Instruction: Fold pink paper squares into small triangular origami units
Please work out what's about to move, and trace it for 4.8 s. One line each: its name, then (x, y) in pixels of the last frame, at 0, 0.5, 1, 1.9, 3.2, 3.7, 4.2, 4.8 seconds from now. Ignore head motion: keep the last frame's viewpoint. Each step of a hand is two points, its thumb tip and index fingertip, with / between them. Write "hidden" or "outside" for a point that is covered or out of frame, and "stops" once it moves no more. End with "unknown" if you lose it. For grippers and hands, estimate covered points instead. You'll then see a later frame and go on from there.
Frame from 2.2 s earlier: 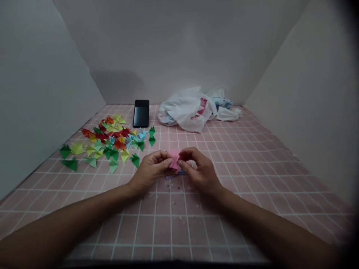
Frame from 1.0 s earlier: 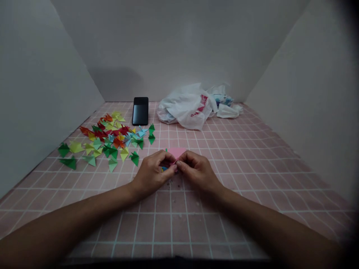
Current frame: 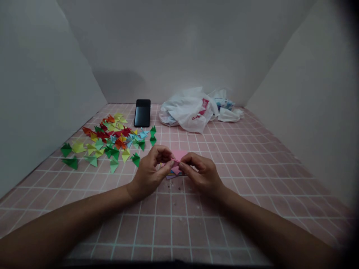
left hand: (175, 163)/(171, 156) (176, 164)/(176, 166) (178, 166)/(176, 168) (175, 159)/(170, 170) (177, 161)/(173, 170) (176, 156)/(173, 169) (178, 158)/(174, 171) (177, 163)/(175, 166)
right hand: (179, 164)/(182, 170) (179, 165)/(180, 170) (179, 165)/(183, 174) (179, 159)/(181, 172) (179, 158)/(181, 169) (178, 157)/(179, 164) (179, 160)/(180, 162) (180, 164)/(184, 169)

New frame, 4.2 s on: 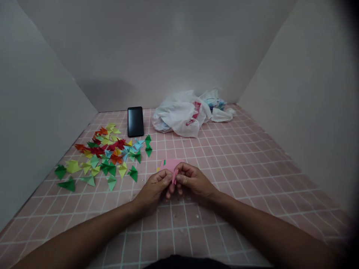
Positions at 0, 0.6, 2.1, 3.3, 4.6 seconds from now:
left hand: (174, 174)/(171, 186) (174, 179)/(172, 181) (173, 179)/(173, 176) (172, 181)/(172, 180) (172, 181)/(170, 179)
right hand: (175, 177)/(176, 177) (177, 179)/(181, 183) (173, 180)/(178, 182) stops

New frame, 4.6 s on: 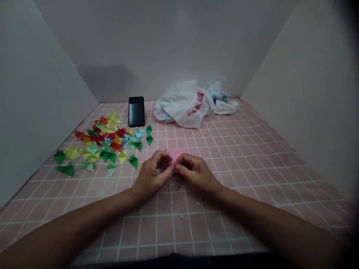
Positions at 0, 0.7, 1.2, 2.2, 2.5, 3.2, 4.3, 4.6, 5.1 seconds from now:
small folded pink origami piece: (174, 166) (174, 167) (172, 164) (172, 164) (172, 168) (174, 164) (184, 152) (186, 151) (180, 153)
left hand: (172, 166)/(171, 164) (173, 168)/(171, 163) (173, 163)/(167, 159) (173, 165)/(169, 158) (175, 165)/(170, 170) (174, 164)/(170, 177) (182, 153)/(178, 153) (185, 154)/(182, 152) (179, 156)/(180, 154)
right hand: (174, 166)/(178, 170) (175, 168)/(179, 173) (173, 164)/(175, 163) (174, 166)/(175, 170) (174, 169)/(178, 177) (175, 167)/(180, 176) (184, 155)/(178, 153) (185, 153)/(179, 152) (182, 154)/(177, 156)

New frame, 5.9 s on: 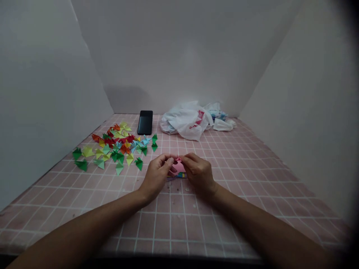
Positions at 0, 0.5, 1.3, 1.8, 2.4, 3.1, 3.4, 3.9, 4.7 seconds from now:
left hand: (176, 158)/(178, 159) (177, 157)/(175, 162) (179, 161)/(174, 164) (177, 167)/(175, 168) (181, 162)/(175, 164) (182, 165)/(176, 163) (182, 167)/(176, 162) (179, 168)/(175, 163) (178, 163)/(173, 162)
right hand: (182, 160)/(176, 160) (181, 161)/(176, 162) (180, 162)/(175, 161) (181, 163)/(180, 168) (182, 160)/(184, 166) (181, 162)/(183, 167) (181, 160)/(185, 165) (181, 159)/(184, 163) (178, 162)/(179, 161)

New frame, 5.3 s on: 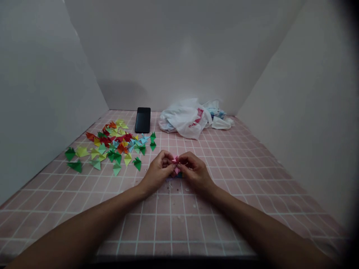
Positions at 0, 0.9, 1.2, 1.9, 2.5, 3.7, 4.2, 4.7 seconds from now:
small folded pink origami piece: (176, 162) (175, 164) (171, 162) (167, 157) (151, 151) (151, 151) (149, 152) (147, 151)
left hand: (179, 164)/(173, 160) (178, 165)/(177, 163) (177, 163)/(176, 162) (175, 161)/(175, 157) (186, 183)/(187, 181) (152, 149)/(152, 147) (144, 151)/(145, 152) (142, 149)/(144, 150)
right hand: (177, 164)/(177, 163) (179, 164)/(176, 167) (178, 162)/(176, 164) (176, 156)/(174, 159) (158, 146)/(156, 148) (182, 163)/(179, 158) stops

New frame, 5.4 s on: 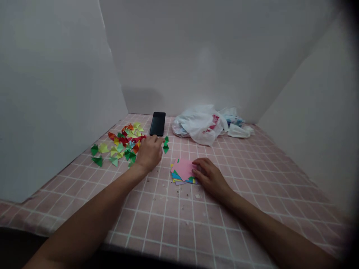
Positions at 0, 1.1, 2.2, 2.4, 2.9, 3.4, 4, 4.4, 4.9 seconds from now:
pink paper square: (184, 169) (191, 166) (192, 164) (191, 164) (192, 165) (192, 166) (193, 165) (192, 165) (192, 172)
left hand: (160, 147)/(164, 144) (187, 166)/(191, 165) (161, 152)/(162, 154) (161, 151)/(161, 154) (165, 149)/(167, 147) (163, 139)/(164, 140) (159, 151)/(159, 153) (159, 152)/(160, 152) (192, 173)/(189, 174)
right hand: (194, 170)/(191, 166) (200, 168)/(196, 168) (203, 166)/(200, 169) (203, 167)/(200, 169) (203, 166)/(200, 169) (204, 166)/(202, 171) (204, 166)/(202, 170) (203, 166)/(201, 170) (200, 170)/(199, 174)

